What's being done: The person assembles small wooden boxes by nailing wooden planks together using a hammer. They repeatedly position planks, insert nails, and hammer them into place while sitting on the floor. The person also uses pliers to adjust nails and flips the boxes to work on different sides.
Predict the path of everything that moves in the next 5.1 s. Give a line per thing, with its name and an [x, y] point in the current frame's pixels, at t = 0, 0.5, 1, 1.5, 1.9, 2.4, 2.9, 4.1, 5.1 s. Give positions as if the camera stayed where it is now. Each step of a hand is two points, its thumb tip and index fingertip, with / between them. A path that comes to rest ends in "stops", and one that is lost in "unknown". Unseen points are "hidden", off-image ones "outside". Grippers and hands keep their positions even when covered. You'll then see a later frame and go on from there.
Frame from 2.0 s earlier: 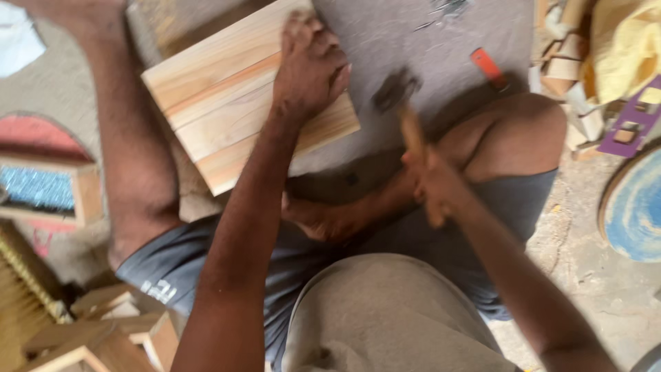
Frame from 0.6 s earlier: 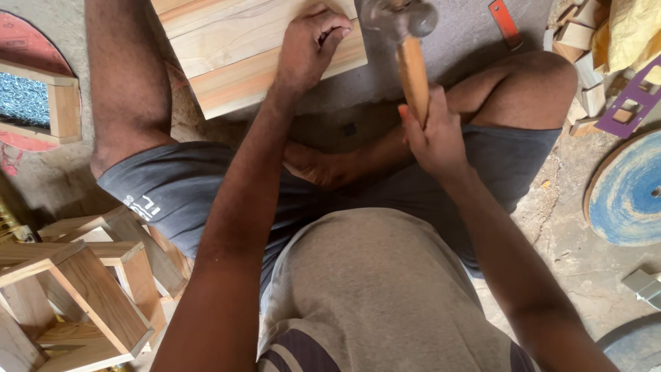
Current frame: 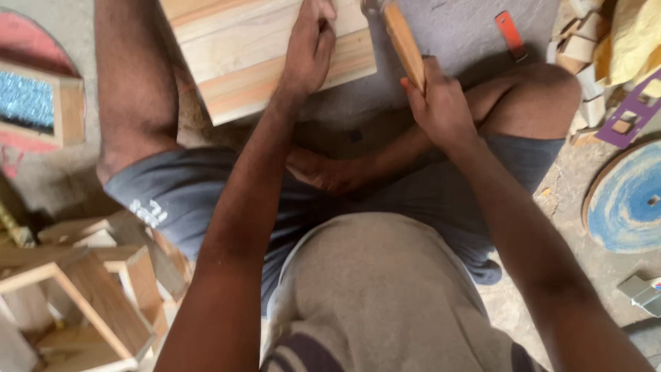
wooden-handled hammer: [406, 50] [433, 101] [398, 107] [397, 89] [401, 92] [388, 80] [303, 91] [346, 109] [387, 25]
wooden plank box: [263, 36] [265, 25] [275, 34] [275, 34] [288, 17] [291, 35] [289, 37] outside outside
left hand: [327, 31]/[332, 20] [365, 59]/[373, 25] [438, 3]/outside [198, 76]/[199, 74] [219, 75]/[229, 69] [258, 70]/[259, 66] [262, 78]/[260, 68] outside [269, 45]/outside
right hand: [406, 93]/[422, 78] [430, 110]/[421, 116] [392, 124]/[392, 123] [395, 109]/[396, 106] [395, 111]/[399, 106] [386, 109]/[394, 109] [324, 122]/[327, 100] [353, 139]/[362, 131] [395, 83]/[409, 63]

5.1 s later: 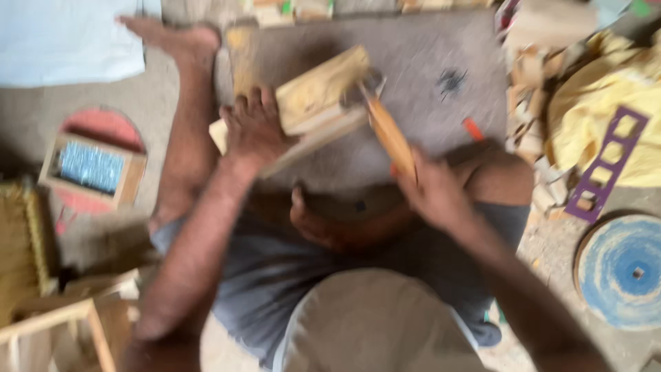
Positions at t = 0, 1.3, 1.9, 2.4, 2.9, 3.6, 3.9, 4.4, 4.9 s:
wooden-handled hammer: [387, 132] hidden [378, 58] [463, 129] [409, 226] [405, 223] [401, 219] [413, 199] [403, 185]
wooden plank box: [305, 112] [307, 95] [292, 82] [281, 108] [288, 152] [302, 151] [306, 142] [305, 135] [295, 142]
left hand: [307, 142]/[275, 94] [309, 102]/[268, 55] [309, 102]/[264, 60] [256, 110]/[234, 61] [235, 173]/[226, 171] [243, 173]/[226, 167] [368, 133]/[370, 117] [429, 127]/[426, 130] [336, 101]/[336, 101]
right hand: [394, 168]/[403, 156] [516, 83]/[536, 77] [389, 106]/[403, 85] [443, 170]/[446, 171] [378, 167]/[384, 156] [352, 154]/[354, 171] [355, 157]/[363, 176] [406, 197]/[409, 175] [402, 193]/[400, 197]

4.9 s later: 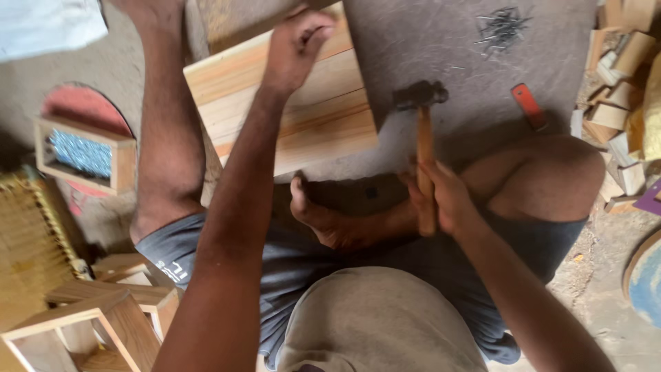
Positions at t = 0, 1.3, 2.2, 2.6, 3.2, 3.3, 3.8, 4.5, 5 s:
wooden-handled hammer: [424, 143] [378, 57] [423, 141] [428, 108] [394, 88] [394, 67] [446, 139] [426, 138] [430, 136]
left hand: [332, 28]/[332, 26] [323, 30]/[319, 18] [358, 39]/[363, 36] [352, 53]/[347, 50] [327, 45]/[326, 34] [324, 44]/[323, 31] [386, 38]/[385, 21] [431, 53]/[439, 37] [364, 87]/[365, 84]
right hand: [422, 157]/[420, 157] [401, 79]/[407, 70] [418, 163]/[423, 172] [416, 149]/[426, 147] [410, 118]/[420, 103] [403, 111]/[417, 92] [438, 151]/[439, 157] [424, 156]/[425, 161] [426, 169]/[434, 170]

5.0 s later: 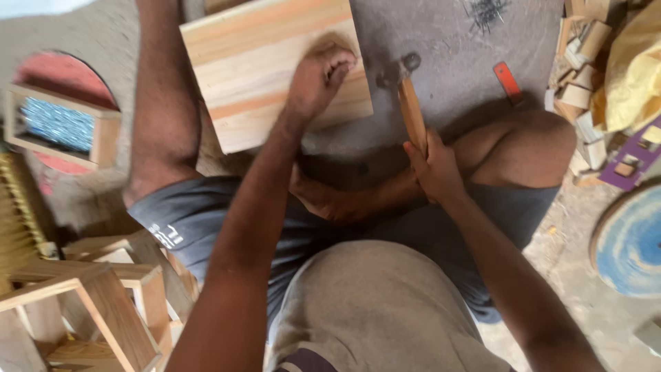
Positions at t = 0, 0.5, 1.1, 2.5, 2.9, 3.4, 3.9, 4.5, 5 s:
wooden-handled hammer: [412, 114] [434, 119] [418, 75] [432, 92] [510, 81] [408, 77] [422, 98] [411, 133] [406, 98]
wooden plank box: [276, 67] [278, 76] [291, 69] [293, 64] [279, 66] [277, 62] [306, 24] [306, 24] [279, 33]
left hand: [353, 65]/[353, 63] [344, 65]/[342, 64] [345, 86]/[350, 64] [366, 48]/[365, 43] [355, 49]/[358, 37] [342, 37]/[345, 19] [461, 21]/outside [441, 35]/[444, 31] [328, 38]/[328, 33]
right hand: [408, 144]/[415, 146] [418, 150]/[423, 148] [417, 115]/[429, 108] [424, 133]/[434, 127] [447, 141]/[448, 132] [417, 103]/[431, 97] [404, 115]/[406, 120] [402, 103]/[403, 108] [398, 121]/[400, 125]

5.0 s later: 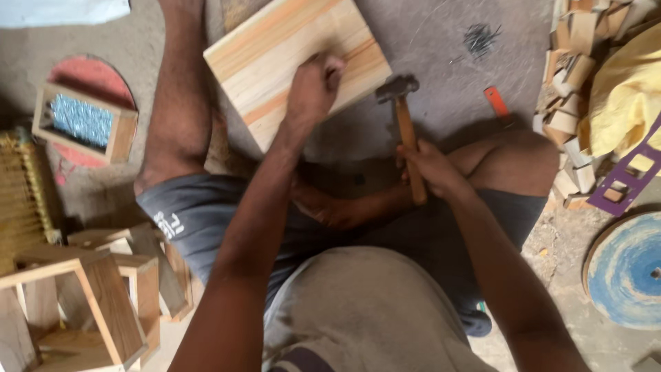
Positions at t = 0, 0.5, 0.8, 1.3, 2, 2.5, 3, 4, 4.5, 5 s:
wooden-handled hammer: [406, 129] [407, 131] [410, 119] [436, 124] [429, 101] [399, 166] [391, 151] [373, 136] [423, 162] [374, 160]
wooden plank box: [296, 64] [293, 77] [290, 76] [289, 78] [296, 81] [297, 86] [297, 86] [320, 73] [327, 73] [327, 61]
left hand: [338, 73]/[338, 69] [342, 91]/[343, 85] [350, 90]/[352, 86] [346, 91]/[349, 84] [344, 99]/[349, 85] [459, 86]/[453, 81] [380, 91]/[384, 81] [305, 135]/[281, 103] [305, 134]/[267, 93] [279, 29]/[257, 19]
right hand: [398, 148]/[400, 153] [403, 148]/[403, 152] [402, 155]/[408, 150] [417, 166]/[427, 152] [422, 133]/[430, 132] [397, 166]/[399, 179] [388, 163]/[391, 171] [362, 180]/[366, 163] [360, 161]/[362, 145] [371, 181]/[382, 182]

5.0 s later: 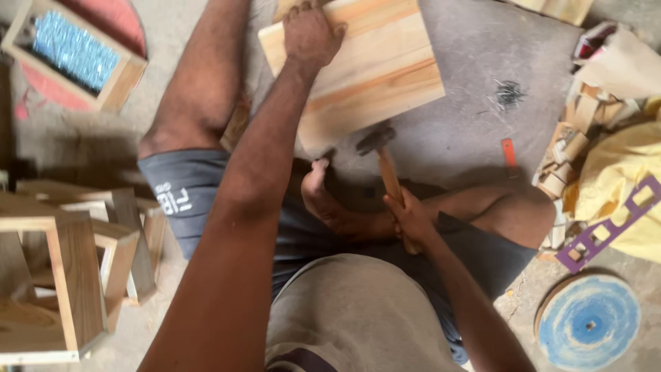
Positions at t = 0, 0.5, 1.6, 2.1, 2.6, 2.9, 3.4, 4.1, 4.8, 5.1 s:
wooden-handled hammer: [390, 178] [447, 274] [449, 268] [459, 219] [313, 133] [310, 130] [307, 125] stops
wooden plank box: [356, 67] [409, 190] [371, 177] [346, 77] [368, 68] [379, 64] hidden hidden [385, 63] [388, 61]
left hand: [338, 24]/[319, 5] [374, 250]/[386, 203] [376, 133]/[370, 105] [285, 45]/[281, 34] [295, 44]/[289, 53] [301, 46]/[297, 52] unknown
right hand: [386, 197]/[391, 199] [435, 281]/[430, 274] [446, 282]/[437, 278] [430, 242]/[441, 232] [333, 161]/[327, 129] [329, 153]/[319, 123] [334, 149]/[323, 119] [335, 142]/[325, 113] [335, 138]/[324, 108] [333, 141]/[319, 113]

